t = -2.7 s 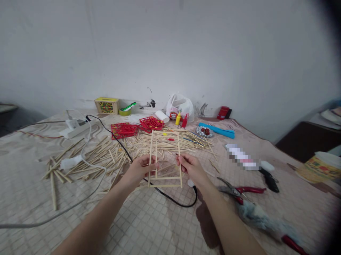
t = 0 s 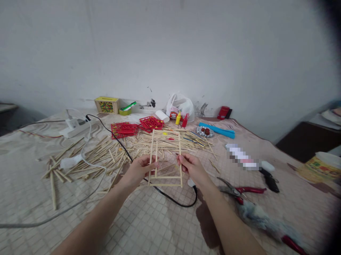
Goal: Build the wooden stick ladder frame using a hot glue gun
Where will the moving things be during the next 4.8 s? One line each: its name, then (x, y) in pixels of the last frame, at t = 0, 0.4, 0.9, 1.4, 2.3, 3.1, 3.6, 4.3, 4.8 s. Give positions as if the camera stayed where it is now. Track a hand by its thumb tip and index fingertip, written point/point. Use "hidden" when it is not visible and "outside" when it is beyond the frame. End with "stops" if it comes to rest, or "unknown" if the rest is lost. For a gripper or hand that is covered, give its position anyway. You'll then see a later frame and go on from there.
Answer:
wooden stick ladder frame: (166, 159) (166, 158) (166, 159) (165, 158) (170, 159) (168, 160) (150, 166) (132, 163) (132, 163)
thin wooden stick: (157, 154) (157, 154) (157, 154) (157, 155) (159, 157) (154, 161) (138, 161) (157, 165) (161, 165)
left hand: (159, 164)/(158, 163) (160, 164)/(159, 163) (159, 165)/(159, 162) (159, 164)/(159, 162) (158, 165)/(162, 165) (154, 162)/(161, 159) (139, 162)/(141, 145) (156, 167)/(162, 153) (160, 167)/(167, 160)
right hand: (178, 156)/(177, 161) (178, 156)/(177, 161) (179, 156)/(177, 161) (178, 156)/(177, 161) (180, 155)/(179, 162) (177, 157)/(176, 163) (159, 162)/(161, 169) (264, 240)/(249, 188) (262, 224)/(247, 191)

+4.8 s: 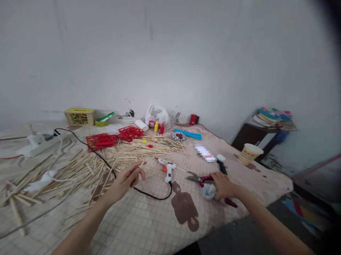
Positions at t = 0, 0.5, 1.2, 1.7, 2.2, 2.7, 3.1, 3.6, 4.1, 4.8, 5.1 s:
thin wooden stick: (140, 167) (143, 154) (134, 158) (138, 162) (140, 163) (140, 163) (140, 162) (136, 159) (137, 159) stops
red pruning shears with cloth-wrapped handle: (208, 186) (206, 164) (152, 169) (152, 177) (153, 179) (153, 179) (153, 178) (153, 175) stops
left hand: (138, 169)/(145, 163) (145, 155)/(149, 154) (132, 162)/(137, 159) (135, 166)/(141, 163) stops
right hand: (216, 199)/(208, 178) (202, 174)/(201, 157) (152, 183)/(152, 160) (155, 191)/(152, 165) (156, 191)/(152, 167) (156, 192)/(152, 167) (155, 190)/(152, 169) (156, 187)/(151, 170) (155, 191)/(151, 167) stops

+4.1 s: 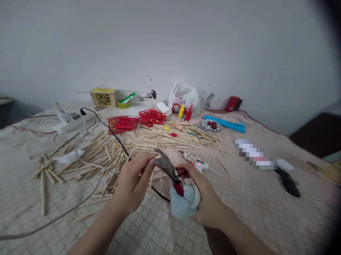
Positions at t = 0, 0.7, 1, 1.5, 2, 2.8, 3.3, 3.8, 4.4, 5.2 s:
thin wooden stick: (157, 157) (160, 159) (160, 160) (160, 159) (161, 161) (160, 160) (160, 160) (158, 161) (159, 161) (161, 164)
red pruning shears with cloth-wrapped handle: (179, 184) (179, 186) (179, 186) (180, 187) (181, 187) (182, 188) (182, 188) (184, 184) (181, 188) (181, 191)
left hand: (154, 163)/(162, 163) (155, 166)/(163, 163) (154, 166)/(163, 163) (155, 166)/(163, 164) (155, 167)/(164, 165) (155, 167)/(164, 167) (156, 166)/(162, 169) (156, 165)/(161, 172) (156, 167)/(164, 167) (155, 170)/(163, 176)
right hand: (181, 207)/(176, 170) (181, 207)/(176, 173) (182, 207)/(177, 174) (181, 205)/(177, 175) (184, 204)/(179, 178) (186, 205)/(182, 182) (190, 206)/(184, 183) (194, 204)/(186, 184) (187, 211)/(181, 172) (187, 213)/(181, 172)

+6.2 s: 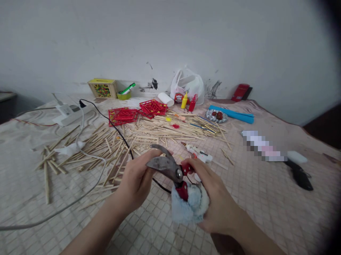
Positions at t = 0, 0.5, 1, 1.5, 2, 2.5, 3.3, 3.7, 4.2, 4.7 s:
left hand: (156, 162)/(167, 161) (158, 162)/(168, 163) (157, 162)/(169, 163) (156, 163)/(167, 166) (156, 163)/(164, 172) (158, 162)/(155, 180) (158, 167)/(164, 178) (156, 166)/(166, 168) (156, 165)/(164, 170) (155, 165)/(163, 169)
right hand: (189, 207)/(183, 165) (190, 207)/(184, 163) (190, 206)/(185, 162) (191, 205)/(185, 163) (189, 208)/(184, 167) (193, 205)/(186, 176) (192, 198)/(188, 159) (192, 199)/(189, 160) (191, 201)/(187, 161) (192, 204)/(187, 160)

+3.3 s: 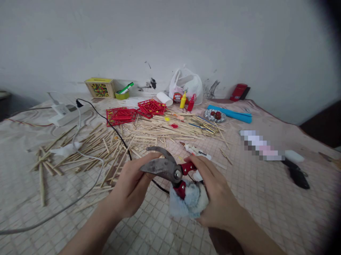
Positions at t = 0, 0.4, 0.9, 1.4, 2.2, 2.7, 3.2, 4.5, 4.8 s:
red pruning shears with cloth-wrapped handle: (181, 183) (181, 184) (180, 184) (180, 184) (183, 183) (183, 185) (183, 189) (188, 183) (184, 185)
left hand: (156, 168)/(162, 178) (153, 166)/(164, 169) (154, 166)/(162, 170) (153, 165)/(161, 170) (156, 166)/(169, 167) (154, 163)/(163, 166) (155, 166)/(165, 170) (155, 165)/(162, 171) (155, 169)/(167, 165)
right hand: (191, 199)/(186, 159) (191, 200)/(187, 160) (190, 202)/(186, 161) (191, 204)/(186, 160) (193, 206)/(188, 160) (192, 210)/(186, 162) (189, 217)/(179, 169) (192, 206)/(184, 174) (190, 207)/(185, 162)

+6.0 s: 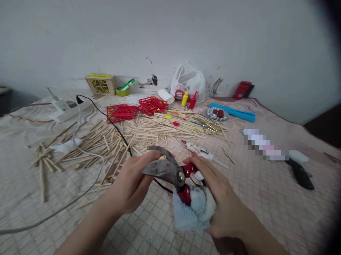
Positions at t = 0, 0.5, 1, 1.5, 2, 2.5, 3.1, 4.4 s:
left hand: (157, 166)/(166, 169) (157, 167)/(165, 172) (158, 165)/(164, 175) (158, 165)/(164, 172) (159, 163)/(161, 176) (158, 164)/(163, 177) (155, 166)/(162, 177) (156, 166)/(159, 179)

